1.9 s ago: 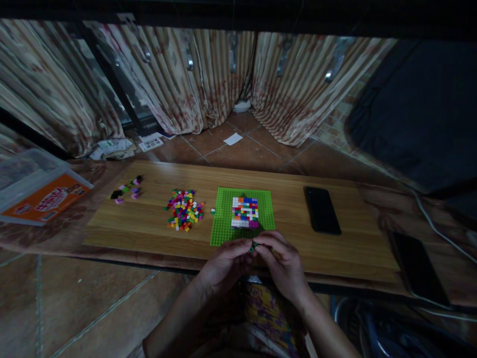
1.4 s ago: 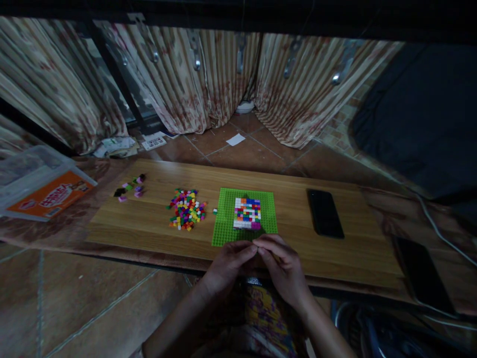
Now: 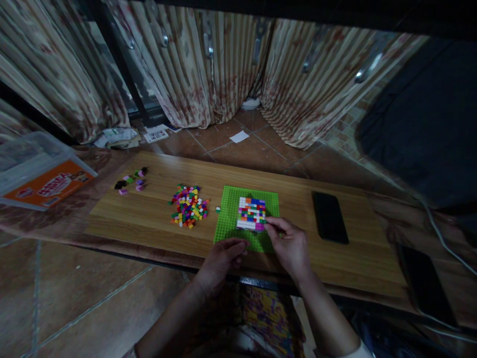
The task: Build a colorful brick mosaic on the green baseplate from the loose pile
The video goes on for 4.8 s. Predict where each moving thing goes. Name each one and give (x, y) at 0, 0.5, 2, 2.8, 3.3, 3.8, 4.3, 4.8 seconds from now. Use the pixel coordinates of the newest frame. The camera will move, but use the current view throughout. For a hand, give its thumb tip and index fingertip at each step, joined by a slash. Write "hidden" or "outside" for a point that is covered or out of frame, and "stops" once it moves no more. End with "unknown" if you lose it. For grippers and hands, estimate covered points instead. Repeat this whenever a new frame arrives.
small green brick: (264, 221) (267, 218) (262, 245) (264, 239) (261, 225) (263, 226) hidden hidden
left hand: (249, 244)/(250, 245) (249, 244)/(249, 245) (264, 241)/(264, 244) (263, 241)/(261, 235) (259, 246)/(262, 229) (262, 249)/(262, 225) stops
right hand: (267, 225)/(263, 220) (268, 218)/(266, 220) (267, 251)/(262, 246) (269, 245)/(264, 238) (264, 229)/(265, 225) (266, 230)/(264, 225) (267, 226)/(266, 223) (266, 223)/(266, 226)

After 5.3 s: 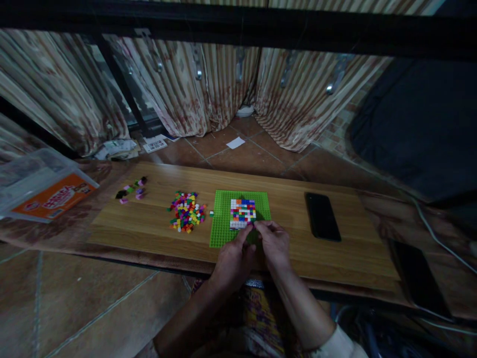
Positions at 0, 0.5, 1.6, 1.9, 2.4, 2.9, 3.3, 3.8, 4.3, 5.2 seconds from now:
small white and green brick: (211, 214) (211, 214) (214, 224) (243, 251) (255, 228) (253, 222) hidden hidden hidden hidden
left hand: (253, 247)/(253, 225) (216, 243)/(216, 229) (218, 226)/(219, 228) (244, 252)/(242, 250) (246, 242)/(244, 241) (254, 239)/(255, 223) (256, 240)/(256, 224) (256, 241)/(256, 224) (249, 238)/(248, 227) (247, 229)/(250, 227)
right hand: (256, 221)/(260, 226) (264, 233)/(263, 233) (259, 248)/(256, 243) (244, 260)/(240, 253) (258, 235)/(253, 228) (256, 226)/(254, 222) (258, 226)/(258, 219) (257, 223)/(257, 219) (263, 227)/(263, 222) (264, 235)/(260, 232)

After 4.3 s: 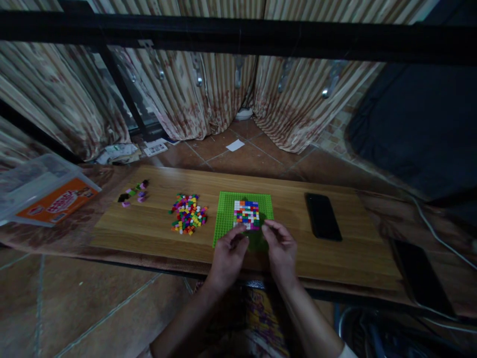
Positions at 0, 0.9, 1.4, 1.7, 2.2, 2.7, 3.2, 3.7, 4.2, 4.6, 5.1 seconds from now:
small dark green brick: hidden hidden hidden hidden hidden hidden hidden (198, 224) (221, 270) (241, 275) (263, 230)
left hand: (251, 239)/(250, 228) (248, 230)/(252, 228) (253, 223)/(255, 228) (250, 222)/(253, 224) (249, 221)/(253, 227) (216, 231)/(217, 232) (183, 250)/(182, 238) (183, 248)/(185, 240) (219, 272)/(223, 283) (242, 276)/(242, 290) (243, 258)/(243, 262)
right hand: (264, 228)/(263, 223) (266, 236)/(261, 232) (265, 229)/(261, 226) (263, 227)/(260, 224) (262, 227)/(259, 223) (259, 245)/(255, 241) (206, 234)/(201, 225) (201, 229)/(195, 220) (222, 278)/(218, 265) (244, 280)/(243, 278) (264, 234)/(262, 228)

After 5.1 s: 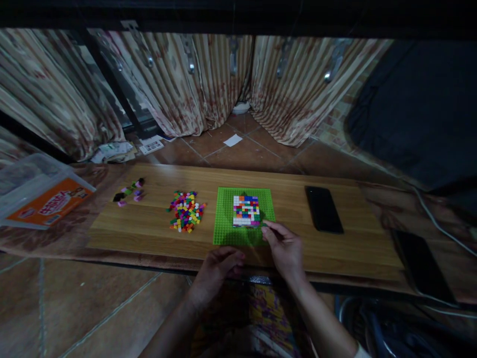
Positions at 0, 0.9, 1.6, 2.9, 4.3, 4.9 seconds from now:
small dark green brick: (263, 225) (254, 223) hidden hidden hidden hidden
small magenta brick: hidden (238, 265) (246, 235) (256, 223) hidden hidden
left hand: (244, 254)/(244, 258) (240, 256)/(239, 254) (249, 239)/(250, 237) (253, 242)/(257, 224) (220, 245)/(220, 231) (219, 246)/(220, 234)
right hand: (265, 229)/(263, 223) (257, 224)/(258, 221) (265, 232)/(263, 230) (261, 224)/(259, 222) (263, 224)/(263, 224) (260, 219)/(259, 221)

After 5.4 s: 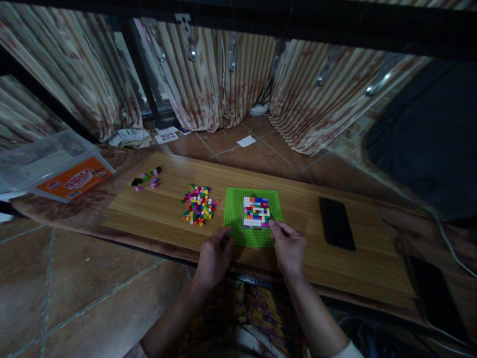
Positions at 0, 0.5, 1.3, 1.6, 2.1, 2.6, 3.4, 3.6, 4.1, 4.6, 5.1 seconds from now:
small yellow brick: hidden hidden hidden hidden (199, 231) (229, 244) hidden hidden hidden hidden hidden
left hand: (232, 240)/(232, 228) (233, 239)/(234, 220) (214, 234)/(220, 224) (186, 238)/(189, 230) (191, 236)/(195, 231) (233, 245)/(233, 246) (268, 228)/(274, 225) (269, 227)/(274, 227) (269, 226)/(269, 222) (253, 227)/(254, 216) (246, 246)/(249, 221)
right hand: (273, 221)/(270, 223) (279, 226)/(270, 230) (267, 246)/(265, 243) (203, 237)/(206, 234) (200, 234)/(199, 234) (232, 251)/(227, 247) (276, 229)/(272, 226) (279, 226)/(272, 228) (270, 221)/(271, 220) (285, 225)/(280, 228) (283, 247)/(280, 241)

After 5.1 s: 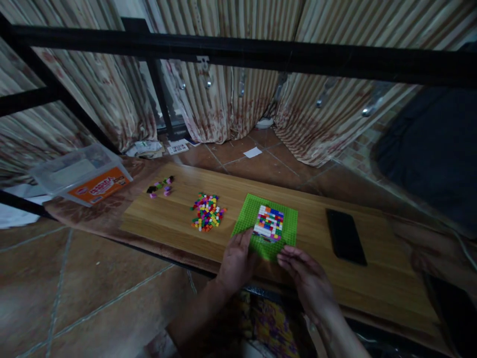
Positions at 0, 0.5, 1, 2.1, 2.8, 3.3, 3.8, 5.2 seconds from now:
small golden yellow brick: hidden hidden hidden hidden hidden (221, 240) (284, 247) (312, 248)
left hand: (253, 255)/(257, 230) (216, 246)/(218, 234) (201, 237)/(198, 221) (193, 229)/(198, 222) (188, 226)/(192, 219) (218, 241)/(221, 246) (248, 251)/(247, 254) (278, 240)/(275, 236)
right hand: (290, 256)/(287, 250) (228, 245)/(228, 246) (219, 228)/(220, 223) (202, 226)/(198, 223) (203, 222)/(200, 221) (221, 244)/(220, 240) (288, 252)/(284, 247) (315, 251)/(312, 247)

